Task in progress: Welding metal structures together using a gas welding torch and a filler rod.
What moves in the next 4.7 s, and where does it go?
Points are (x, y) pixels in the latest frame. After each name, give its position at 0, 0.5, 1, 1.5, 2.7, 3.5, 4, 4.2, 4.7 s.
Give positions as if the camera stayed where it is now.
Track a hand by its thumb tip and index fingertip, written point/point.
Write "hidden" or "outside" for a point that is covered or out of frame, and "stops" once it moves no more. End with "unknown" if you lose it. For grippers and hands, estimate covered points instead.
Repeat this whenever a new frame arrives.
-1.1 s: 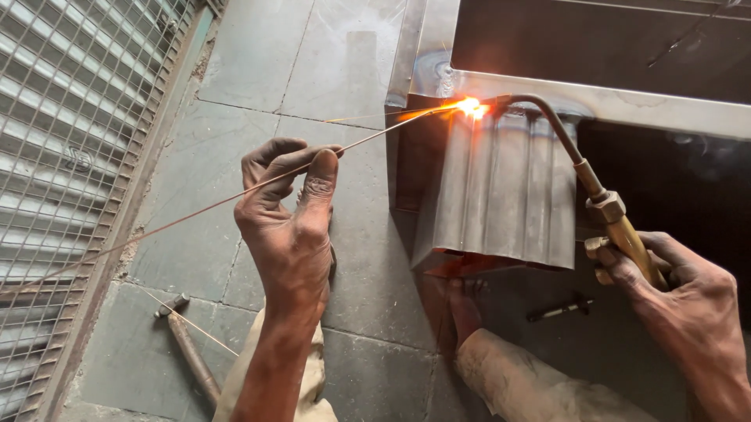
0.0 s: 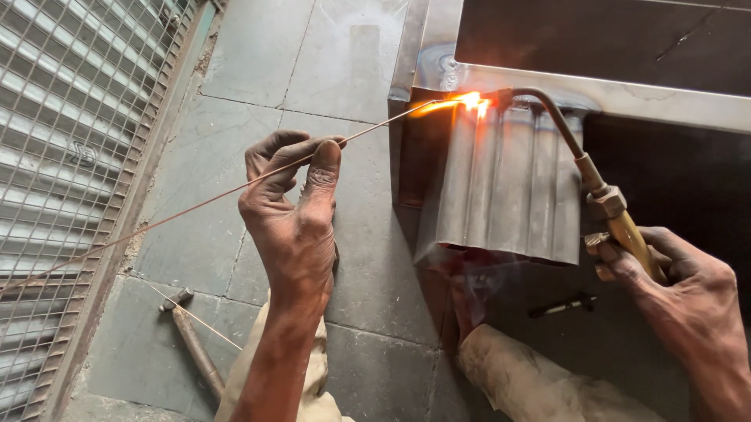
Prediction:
left hand: (340, 150)/(339, 142) (342, 150)/(339, 144) (345, 148)/(342, 142) (348, 149)/(345, 143) (366, 151)/(359, 139) (364, 148)/(357, 136) stops

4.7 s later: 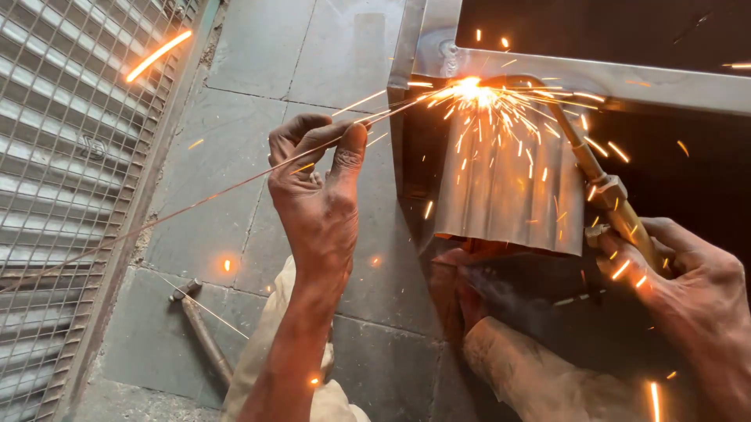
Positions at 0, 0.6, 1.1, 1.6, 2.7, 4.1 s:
long copper-colored filler rod: (237, 186) (232, 190) (227, 193) (225, 192) stops
left hand: (368, 133)/(362, 123) (372, 132)/(368, 121) (373, 134)/(368, 122) (376, 131)/(371, 123) (375, 132)/(368, 122) (383, 127)/(374, 116)

